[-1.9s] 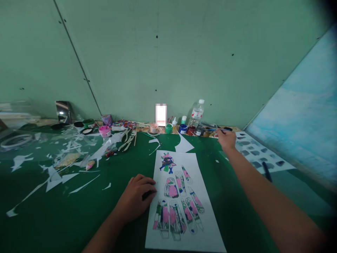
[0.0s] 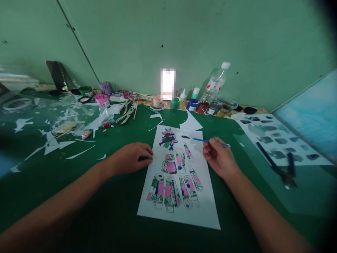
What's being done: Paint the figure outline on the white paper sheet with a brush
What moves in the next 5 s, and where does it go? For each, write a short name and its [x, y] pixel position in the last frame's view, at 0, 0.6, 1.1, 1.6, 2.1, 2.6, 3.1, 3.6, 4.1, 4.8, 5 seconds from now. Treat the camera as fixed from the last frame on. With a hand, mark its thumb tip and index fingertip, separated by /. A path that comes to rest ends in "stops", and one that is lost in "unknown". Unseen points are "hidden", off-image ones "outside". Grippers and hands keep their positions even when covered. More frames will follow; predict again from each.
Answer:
thin blue paintbrush: [206, 141] [203, 143] [208, 147] [208, 150] [204, 148] [207, 145] [203, 146] [207, 137] [197, 149] [191, 150] [192, 150]
left hand: [152, 160]/[155, 160] [152, 159]/[156, 153] stops
right hand: [208, 140]/[212, 144] [203, 144]/[199, 140] [199, 146]/[203, 149] [197, 148]/[199, 150] [197, 146]/[197, 148] [200, 146]/[202, 144] [213, 134]/[210, 142] [215, 132]/[209, 137] [188, 148]/[189, 149] [182, 150]/[184, 151] [182, 151]/[185, 153]

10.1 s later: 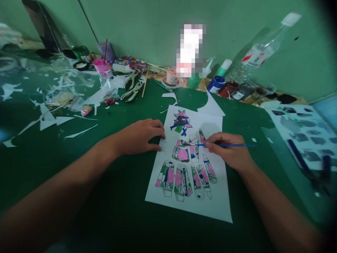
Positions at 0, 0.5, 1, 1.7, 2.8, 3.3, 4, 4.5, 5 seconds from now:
thin blue paintbrush: [217, 145] [219, 146] [218, 145] [220, 145] [217, 145] [216, 145] [218, 146] [226, 144] [231, 147]
right hand: [205, 144]/[207, 146] [205, 144]/[209, 147] [206, 144]/[209, 146] [206, 143]/[210, 145] [203, 145]/[205, 146] [203, 144]/[205, 145] [206, 145]/[208, 147] [211, 142]/[214, 143] [213, 145]/[217, 146]

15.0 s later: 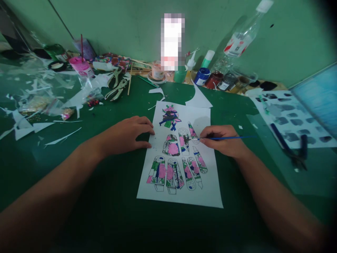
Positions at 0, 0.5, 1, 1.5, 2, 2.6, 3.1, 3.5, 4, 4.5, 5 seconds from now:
thin blue paintbrush: [214, 138] [215, 141] [215, 140] [215, 141] [217, 142] [217, 142] [217, 141] [220, 141] [219, 145] [217, 144] [217, 147]
right hand: [200, 141]/[202, 142] [200, 143]/[201, 143] [200, 143]/[201, 144] [200, 144]/[202, 144] [200, 146]/[202, 147] [201, 145]/[203, 145] [201, 145]/[203, 145] [202, 143]/[205, 143] [200, 143]/[203, 144] [198, 143]/[204, 147] [198, 147]/[203, 149]

